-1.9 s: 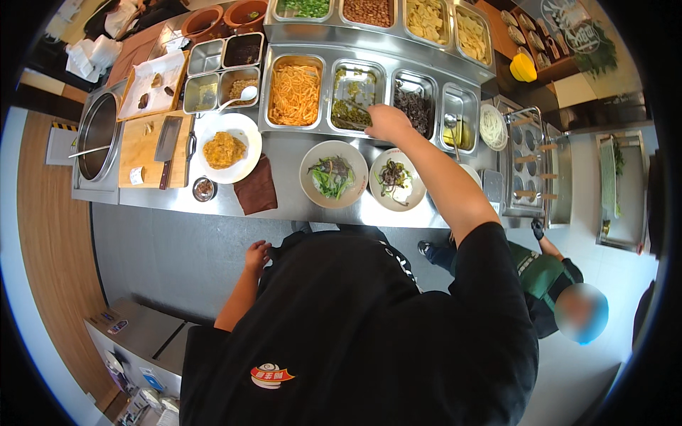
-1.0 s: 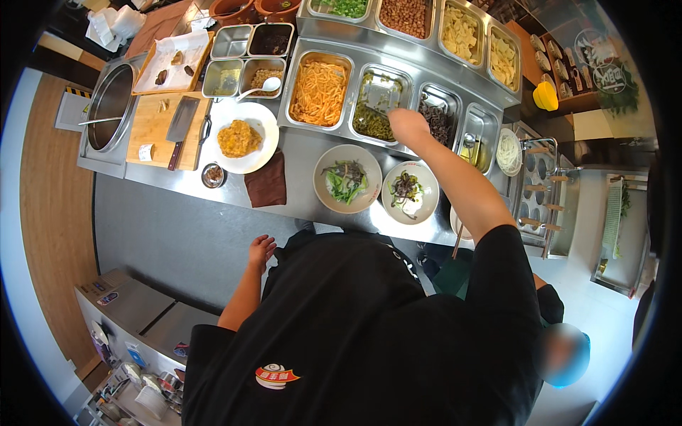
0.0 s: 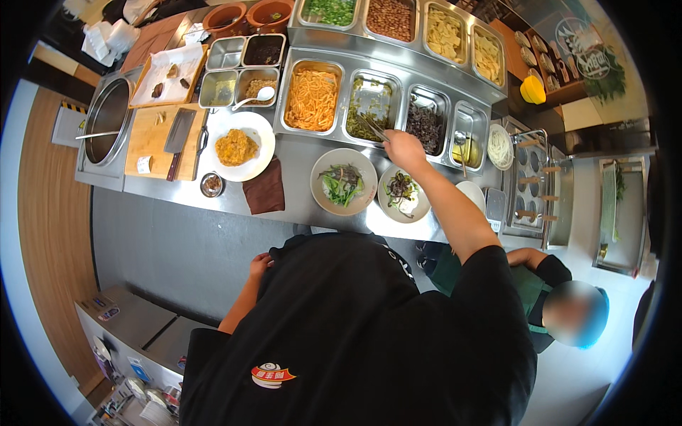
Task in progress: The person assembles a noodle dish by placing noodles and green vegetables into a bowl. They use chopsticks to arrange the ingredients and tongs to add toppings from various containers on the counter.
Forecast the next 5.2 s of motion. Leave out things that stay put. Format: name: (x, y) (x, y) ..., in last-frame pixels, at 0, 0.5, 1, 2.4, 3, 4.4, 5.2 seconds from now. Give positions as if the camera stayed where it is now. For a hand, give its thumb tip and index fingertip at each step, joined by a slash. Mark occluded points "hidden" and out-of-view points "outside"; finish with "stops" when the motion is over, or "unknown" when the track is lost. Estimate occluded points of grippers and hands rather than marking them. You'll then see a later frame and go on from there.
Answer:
metal tongs: (374, 129) (417, 178) (361, 205) hidden (370, 124) hidden (311, 113)
portion of chopped pickled greens: (362, 119) (409, 163) (349, 189) (351, 183) stops
left hand: (268, 255)/(267, 252) (261, 237)/(261, 233) (266, 235)/(264, 231) (274, 265)/(272, 263) (270, 249)/(268, 245) (309, 222)/(310, 218) (340, 213)/(341, 210)
right hand: (387, 145)/(391, 143) (421, 199)/(424, 190) (367, 221)/(376, 207) (366, 107)/(366, 107) (386, 136)/(391, 134) (341, 110)/(339, 101) (335, 114)/(336, 110)

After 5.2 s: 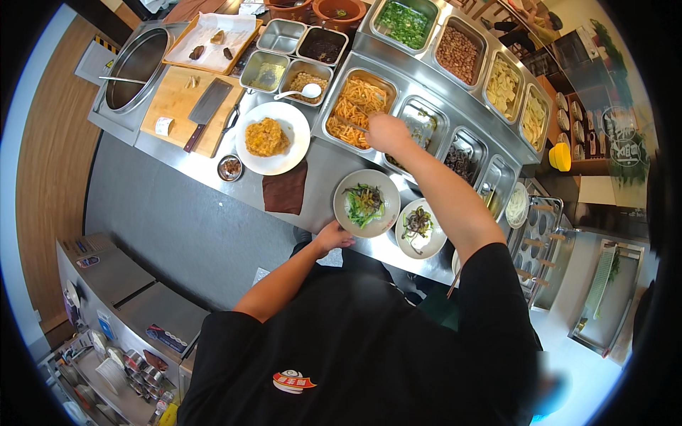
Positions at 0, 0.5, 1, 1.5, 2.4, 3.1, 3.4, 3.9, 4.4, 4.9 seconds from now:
metal tongs: (354, 125) (379, 148) (365, 201) (364, 123) (401, 149) (434, 213) (382, 139) (370, 121) (399, 139) (427, 240)
beige bowl of noodles with leafy greens: (367, 203) (355, 195) (347, 191) (346, 189) (354, 197) (364, 202) (357, 202) (348, 203) (348, 202) (355, 201)
bunch of orange bamboo shoot strips: (340, 118) (364, 129) (348, 194) (347, 190) (353, 195) (361, 203) (357, 202) stops
bunch of orange bamboo shoot strips: hidden hidden hidden (351, 117) (389, 128) (416, 229) stops
bunch of orange bamboo shoot strips: hidden hidden hidden hidden hidden hidden hidden (361, 108) (390, 117) (432, 225)
left hand: (352, 231)/(354, 227) (335, 217)/(342, 214) (328, 212)/(334, 208) (330, 211)/(336, 206) (332, 214)/(339, 213) (337, 215)/(341, 213) (333, 216)/(338, 214) (328, 221)/(334, 217) (327, 219)/(332, 217) (331, 217)/(336, 214)
right hand: (378, 133)/(379, 128) (392, 171)/(395, 158) (374, 223)/(383, 205) (379, 139)/(385, 133) (407, 174)/(411, 165) (427, 235)/(442, 224) (392, 164)/(404, 149) (385, 141)/(385, 139) (407, 166)/(410, 156) (420, 264)/(432, 256)

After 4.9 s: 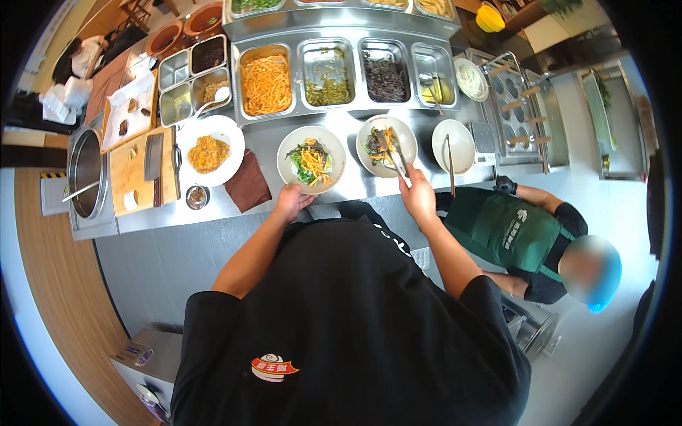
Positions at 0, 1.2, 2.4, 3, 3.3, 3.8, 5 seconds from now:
metal tongs: (395, 153) (397, 161) (440, 20) (449, 9) (442, 4) stops
beige bowl of noodles with leafy greens: (310, 160) (314, 160) (308, 150) (345, 124) (356, 116) (369, 107) (395, 60)
bunch of orange bamboo shoot strips: (313, 163) (316, 162) (310, 152) (348, 126) (360, 118) (371, 109) (398, 62)
left hand: (303, 187)/(307, 182) (304, 187)/(308, 180) (303, 187)/(307, 175) (334, 158)/(338, 148) (343, 151)/(346, 140) (358, 143)/(358, 130) (387, 88)/(390, 84)
right hand: (402, 179)/(409, 165) (391, 186)/(406, 173) (451, 29)/(463, 28) (458, 21)/(467, 20) (454, 17)/(461, 17) stops

